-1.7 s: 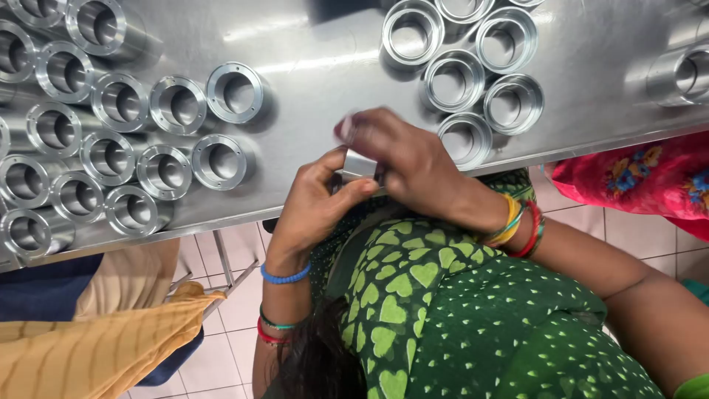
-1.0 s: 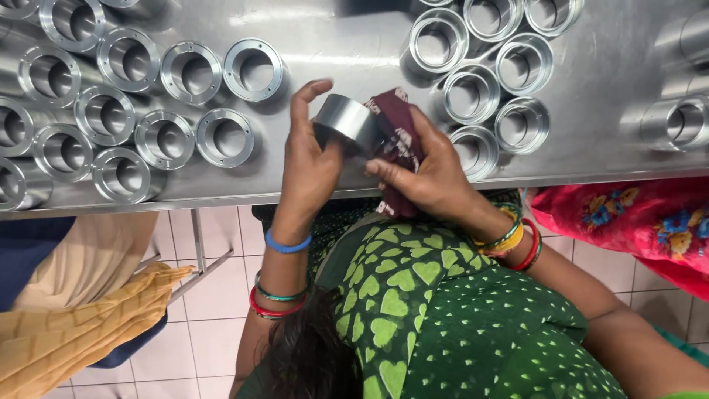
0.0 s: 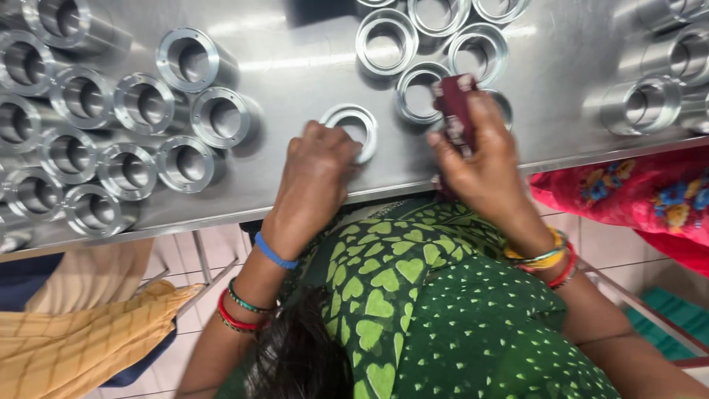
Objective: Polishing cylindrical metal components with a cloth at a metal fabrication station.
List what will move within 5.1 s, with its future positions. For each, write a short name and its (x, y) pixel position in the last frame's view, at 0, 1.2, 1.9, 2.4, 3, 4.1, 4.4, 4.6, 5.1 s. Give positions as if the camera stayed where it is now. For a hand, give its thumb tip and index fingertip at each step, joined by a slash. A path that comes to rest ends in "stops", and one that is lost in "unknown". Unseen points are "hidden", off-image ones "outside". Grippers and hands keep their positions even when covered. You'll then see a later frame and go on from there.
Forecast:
maroon patterned cloth: (455, 116) (391, 137) (495, 114) (464, 116) (458, 125) (452, 130) (470, 119) (474, 105) (408, 111)
steel ring: (349, 133) (327, 123) (260, 152) stops
steel ring: (424, 92) (424, 92) (424, 92) (424, 92) (424, 92) (424, 92) (424, 92) (408, 107) (398, 154)
left hand: (351, 169)/(359, 155) (339, 139)/(302, 64) (419, 149)/(441, 111) (177, 46)/(150, 25) (159, 53)/(148, 29) (170, 57)/(158, 46) (266, 70)/(256, 40) (412, 143)/(416, 120) (407, 192)/(405, 169)
right hand: (429, 134)/(443, 101) (366, 157)/(373, 97) (464, 116)/(477, 90) (439, 125)/(452, 98) (442, 135)/(452, 110) (435, 137)/(443, 112) (444, 123)/(456, 91) (447, 114)/(462, 82) (393, 142)/(393, 110)

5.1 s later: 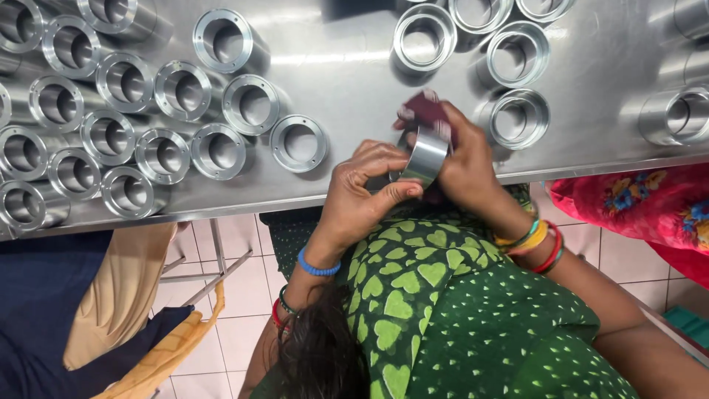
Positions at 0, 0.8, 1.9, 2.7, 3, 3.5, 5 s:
maroon patterned cloth: (427, 114) (454, 134) (391, 125) (454, 128) (436, 140) (599, 103) (462, 122)
steel ring: (424, 155) (372, 129) (301, 67) stops
steel ring: (424, 37) (424, 37) (385, 139) (409, 114) (383, 120) (335, 131) (335, 131)
steel ring: (518, 119) (518, 119) (518, 119) (518, 119) (518, 119) (518, 119) (418, 93)
left hand: (422, 195)/(421, 172) (383, 153)/(380, 105) (387, 147)/(392, 122) (397, 165)/(392, 133) (353, 121)/(359, 66) (462, 159)/(483, 136) (401, 122)/(392, 48)
right hand: (409, 145)/(412, 113) (420, 151)/(432, 101) (416, 141)/(399, 107) (430, 143)/(438, 89) (413, 153)/(429, 97) (570, 95)/(595, 71) (430, 137)/(444, 86)

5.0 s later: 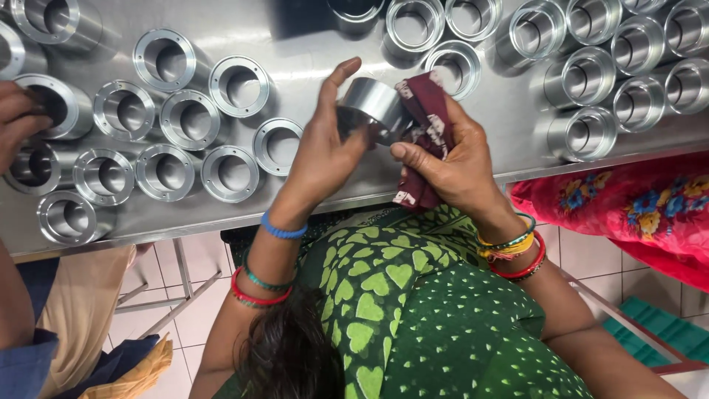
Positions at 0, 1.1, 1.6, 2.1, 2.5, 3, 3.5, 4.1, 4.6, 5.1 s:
maroon patterned cloth: (424, 131) (414, 112) (423, 160) (433, 134) (511, 124) (456, 105) (393, 127) (440, 120) (474, 128) (478, 103)
steel ring: (371, 109) (301, 96) stops
steel ring: (452, 70) (452, 70) (452, 70) (452, 70) (452, 70) (409, 103) (389, 154) (388, 100) (348, 102) (331, 84)
steel ring: (354, 8) (413, 154) (407, 137) (375, 118) (330, 159) (314, 147) stops
steel ring: (414, 22) (414, 22) (414, 22) (414, 22) (414, 22) (414, 22) (414, 22) (414, 22) (414, 22) (420, 93)
left hand: (366, 132)/(352, 59) (407, 184)/(406, 163) (409, 189)/(401, 167) (358, 121)/(365, 74) (321, 143)/(343, 131) (416, 143)/(414, 122) (411, 179)/(405, 166) (370, 127)/(367, 60) (354, 73)/(360, 62) (427, 134)/(426, 117)
right hand: (394, 147)/(406, 96) (401, 146)/(407, 108) (412, 143)/(401, 107) (404, 152)/(415, 101) (488, 118)/(500, 87) (451, 130)/(452, 90) (419, 152)/(395, 102) (410, 132)/(424, 86) (454, 123)/(462, 96) (469, 118)/(479, 85)

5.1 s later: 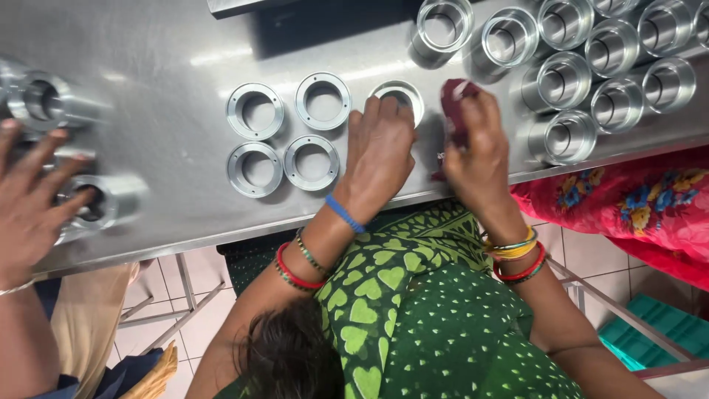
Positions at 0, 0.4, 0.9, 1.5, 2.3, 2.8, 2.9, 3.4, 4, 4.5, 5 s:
maroon patterned cloth: (455, 113) (410, 120) (439, 129) (507, 128) (445, 103) (440, 160) (447, 138) (404, 125) (409, 149) (371, 147) (390, 149)
steel ring: (254, 168) (254, 168) (254, 168) (254, 168) (254, 168) (254, 168) (254, 168) (254, 168) (218, 182) (15, 190) hidden
steel ring: (255, 111) (255, 111) (255, 111) (255, 111) (255, 111) (255, 111) (255, 111) (255, 111) (81, 178) outside hidden
steel ring: (323, 101) (323, 101) (323, 101) (323, 101) (323, 101) (323, 101) (323, 101) (323, 101) (278, 113) (35, 113) hidden
steel ring: (395, 105) (404, 148) (395, 131) (380, 133) (346, 131) (346, 131) (346, 131) (346, 131) (325, 190) (127, 139) hidden
steel ring: (444, 22) (444, 22) (444, 22) (444, 22) (442, 130) (414, 143) (396, 141) (354, 119) (250, 162) (47, 106) hidden
left hand: (408, 143)/(406, 127) (402, 183)/(405, 155) (382, 161)/(383, 122) (383, 112)/(386, 113) (428, 168)/(428, 142) (421, 182)/(412, 148) (399, 160)/(393, 130) (324, 140)/(323, 96) (317, 184)/(302, 139) (110, 139)/(74, 109) outside
right hand: (448, 127)/(456, 96) (413, 150)/(400, 111) (417, 145)/(425, 106) (482, 124)/(500, 93) (429, 131)/(433, 94) (431, 146)/(429, 114) (429, 143)/(440, 103) (398, 101)/(403, 79) (413, 120)/(416, 108) (369, 124)/(369, 110) (388, 136)/(389, 116)

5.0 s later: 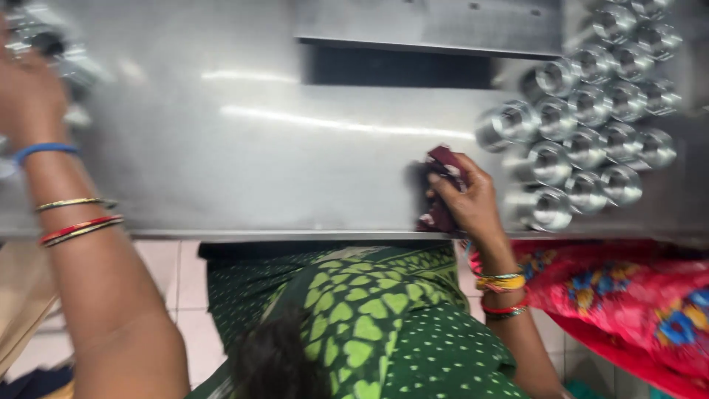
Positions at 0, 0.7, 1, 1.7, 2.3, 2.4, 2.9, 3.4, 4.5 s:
maroon patterned cloth: (441, 188) (385, 188) (292, 177) (301, 161) stops
steel ring: (513, 122) (513, 122) (493, 133) outside outside outside (464, 142) (435, 173) hidden
steel ring: (548, 163) (548, 163) (548, 163) hidden hidden hidden (517, 170) outside (471, 135)
steel ring: (554, 119) (554, 119) (554, 119) (554, 119) (554, 119) (554, 119) (554, 119) hidden (520, 148)
left hand: (30, 51)/(4, 25) (365, 183)/(392, 148) (286, 157)/(290, 140) (433, 131)/(442, 88) outside outside (428, 167)/(438, 157) (428, 196)/(403, 173) (423, 158)/(439, 158)
right hand: (432, 177)/(434, 160) (444, 165)/(435, 151) (478, 153)/(492, 133) outside (601, 18)/outside (554, 126)/(570, 113) (497, 186)/(512, 176) outside (512, 156)/(522, 148)

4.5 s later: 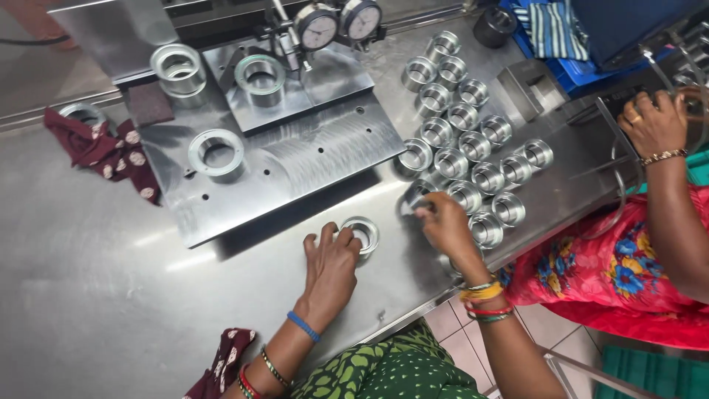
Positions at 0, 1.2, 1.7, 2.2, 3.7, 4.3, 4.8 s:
steel ring: (358, 236) hidden (289, 253) stops
steel ring: (419, 203) (324, 65) (345, 262) (340, 301) stops
steel ring: (413, 156) (413, 156) (392, 129) (327, 62) (333, 248) stops
steel ring: (448, 265) (448, 265) (448, 265) hidden (339, 70) (353, 55) (396, 246)
steel ring: (435, 132) (435, 132) (435, 132) (435, 132) (435, 132) (458, 117) (423, 78)
left hand: (346, 266)/(358, 256) (329, 100)/(334, 81) (330, 280)/(334, 278) (315, 159)/(309, 147) (307, 270)/(314, 254) (350, 87)/(355, 72) (380, 262)/(384, 264)
right hand: (420, 210)/(423, 198) (404, 190)/(408, 164) (400, 151)/(400, 142) (339, 85)/(321, 72) (349, 94)/(336, 82) (438, 131)/(447, 117) (422, 99)/(422, 85)

